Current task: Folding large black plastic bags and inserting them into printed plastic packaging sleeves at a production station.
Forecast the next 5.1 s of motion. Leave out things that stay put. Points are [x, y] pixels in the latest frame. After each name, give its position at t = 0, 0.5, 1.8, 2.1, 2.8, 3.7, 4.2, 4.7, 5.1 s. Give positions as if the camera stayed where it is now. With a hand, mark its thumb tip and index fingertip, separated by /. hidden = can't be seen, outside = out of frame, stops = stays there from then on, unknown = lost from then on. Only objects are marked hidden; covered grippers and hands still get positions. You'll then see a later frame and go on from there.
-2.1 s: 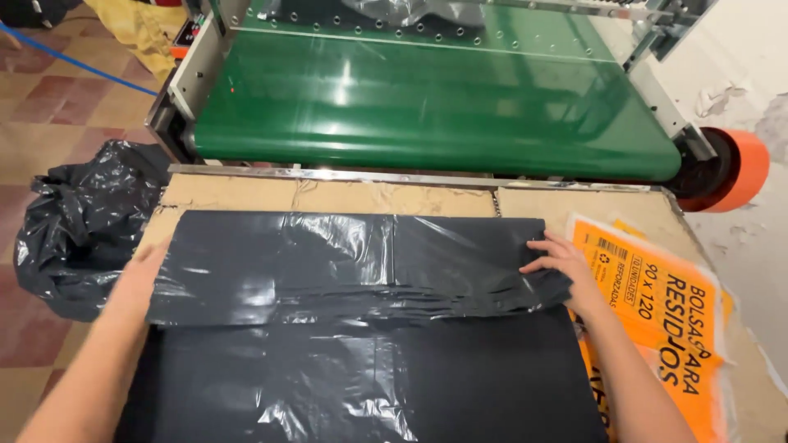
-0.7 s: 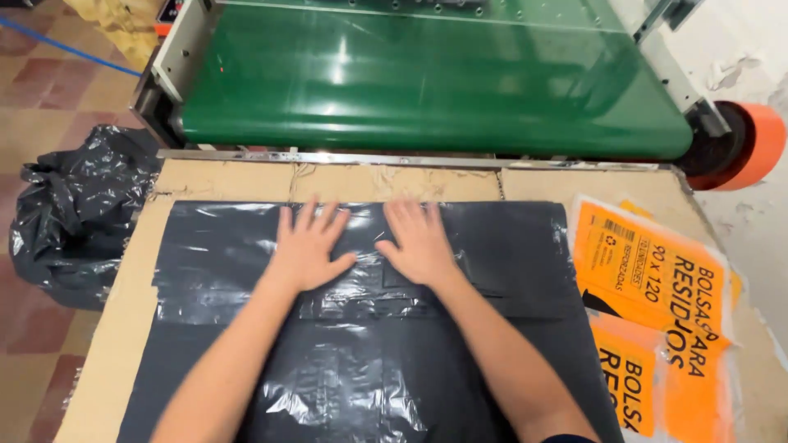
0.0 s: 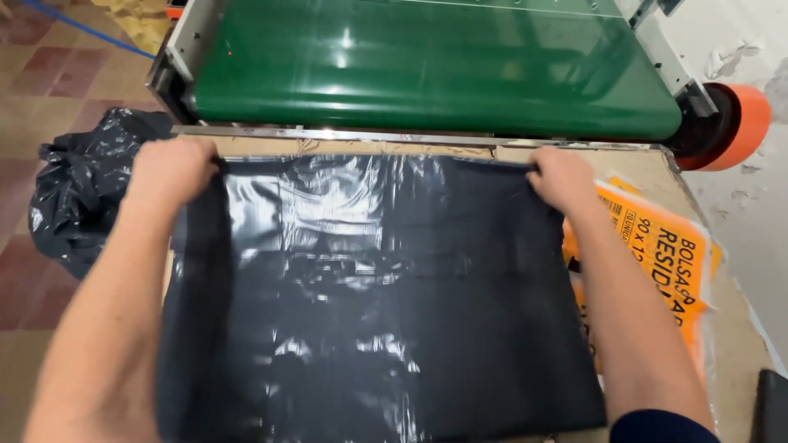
stack of black plastic bags: [382, 295] [363, 345] [372, 342] [363, 387] [459, 356] outside [595, 440] [608, 424] [539, 411]
orange printed packaging sleeve: [586, 311] [586, 311] [586, 311] [586, 311] [586, 311] [556, 286] [663, 341] [360, 284] [342, 292]
left hand: [210, 169]/[202, 157] [151, 395]/[151, 389] [232, 434]/[242, 392] outside [381, 333]/[359, 338] [498, 269]/[479, 227] [540, 303]/[564, 294] [284, 175]/[287, 168] [317, 314]/[322, 299]
right hand: [533, 174]/[535, 172] [575, 362]/[541, 349] [395, 397]/[410, 338] outside [502, 425]/[485, 394] outside unknown

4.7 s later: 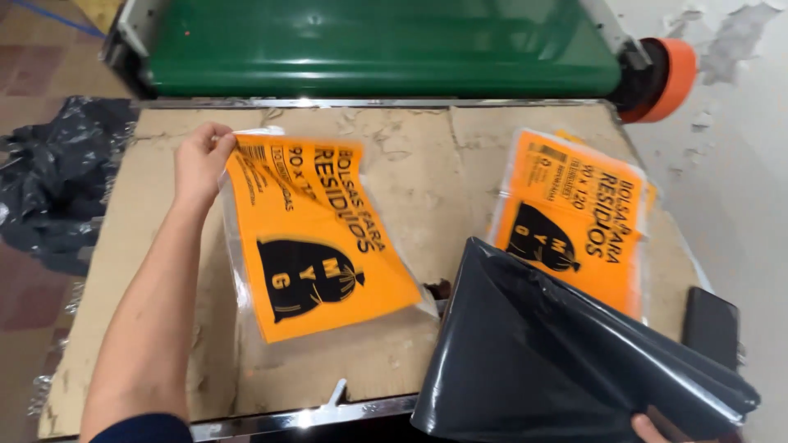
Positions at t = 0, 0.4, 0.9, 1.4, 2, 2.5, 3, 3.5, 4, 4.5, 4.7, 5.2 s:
stack of black plastic bags: [560, 357] [497, 349] [446, 398] [444, 405] [447, 339] [337, 369] [337, 378] [298, 373] [56, 372] outside outside hidden
orange printed packaging sleeve: [318, 240] [300, 247] [298, 245] [294, 245] [286, 248] [293, 235] [312, 271] [283, 303] [46, 360] outside outside hidden
orange printed packaging sleeve: hidden hidden hidden hidden hidden hidden hidden hidden [202, 390] [333, 251] [328, 250] [310, 262]
left hand: [232, 138]/[236, 132] [276, 268]/[281, 255] [285, 317]/[300, 328] [311, 316]/[303, 312] [281, 349]/[277, 342] [248, 315]/[240, 322] [257, 407]/[249, 421] [178, 413]/outside outside outside outside [19, 415]/[32, 412]
right hand: outside/[642, 429] [568, 390]/[587, 366] [525, 419]/[530, 391] [520, 425]/[537, 412] [508, 368]/[518, 350] [437, 318]/[426, 322] [417, 350]/[433, 358] [398, 323]/[403, 328] [217, 313]/[200, 320] [368, 247]/[401, 221] [361, 249]/[392, 224] [359, 214]/[366, 218]

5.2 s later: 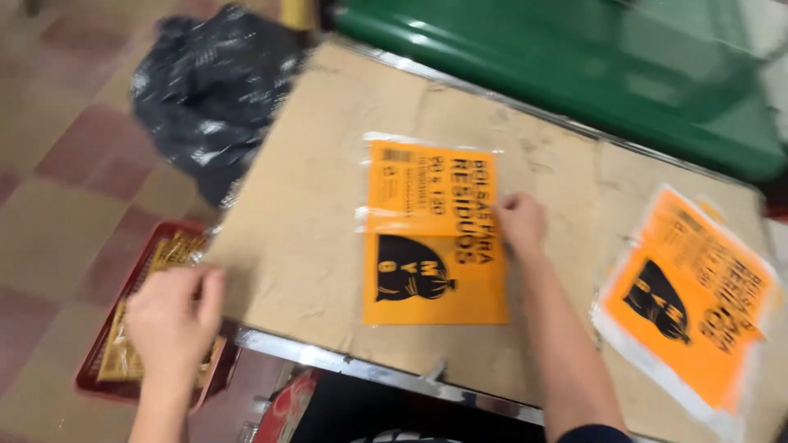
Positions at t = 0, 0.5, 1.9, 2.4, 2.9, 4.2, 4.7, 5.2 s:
orange printed packaging sleeve: [433, 234] [470, 236] [695, 299] stops
stack of black plastic bags: hidden outside [562, 54] [656, 253] [553, 312] [485, 165] [479, 170] [476, 220]
left hand: [208, 273]/[212, 273] [426, 268]/[426, 232] [487, 67]/[479, 60] [552, 167]/[513, 114] outside [261, 201]/[256, 209] [267, 221]/[266, 223] [261, 280]/[222, 272]
right hand: [499, 207]/[502, 213] [541, 221]/[553, 202] [685, 262]/[689, 242] [633, 278]/[707, 257] outside [641, 314]/[656, 316] [630, 326]/[633, 341] [644, 398]/[648, 406]

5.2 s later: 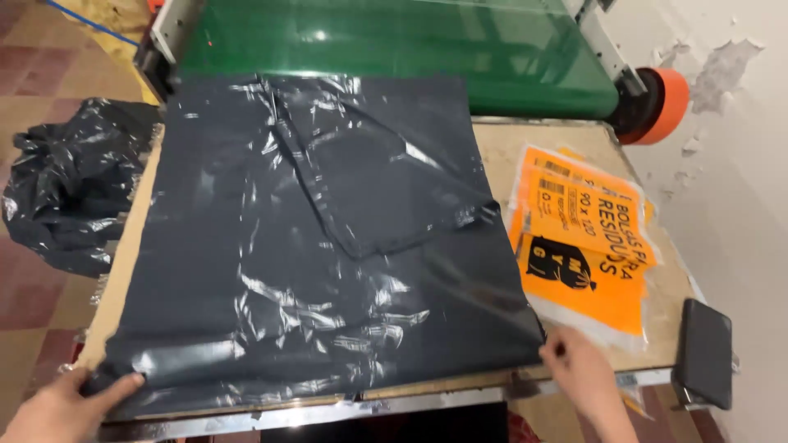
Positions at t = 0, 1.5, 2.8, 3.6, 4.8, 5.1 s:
stack of black plastic bags: [320, 246] [316, 236] [319, 197] [326, 254] [332, 279] [331, 286]
left hand: [141, 374]/[99, 381] [313, 313]/[316, 274] [294, 161]/[287, 144] [156, 196]/[167, 165] [123, 332]/[125, 321] [133, 379]/[144, 365]
right hand: [543, 350]/[549, 355] [342, 308]/[336, 263] [443, 105]/[471, 97] [473, 200]/[468, 195] [532, 300]/[524, 290] [498, 336]/[507, 311]

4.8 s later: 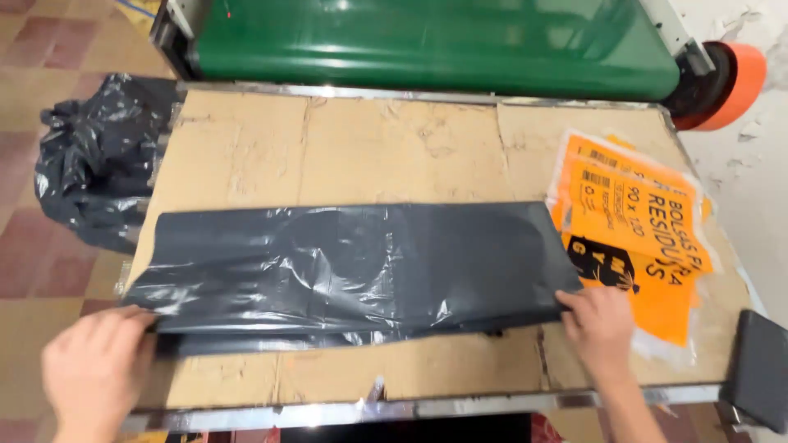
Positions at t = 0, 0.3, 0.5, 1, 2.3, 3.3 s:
stack of black plastic bags: [357, 277] [356, 283] [357, 290] [360, 286] [453, 299] [530, 403]
left hand: [147, 326]/[149, 315] [158, 372]/[169, 356] [374, 254]/[370, 228] [253, 272]/[220, 237] [362, 277]/[347, 294] [579, 299]/[587, 289]
right hand: [571, 304]/[563, 294] [531, 341]/[541, 314] [377, 246]/[378, 218] [456, 248]/[481, 211] [495, 354]/[445, 337] outside

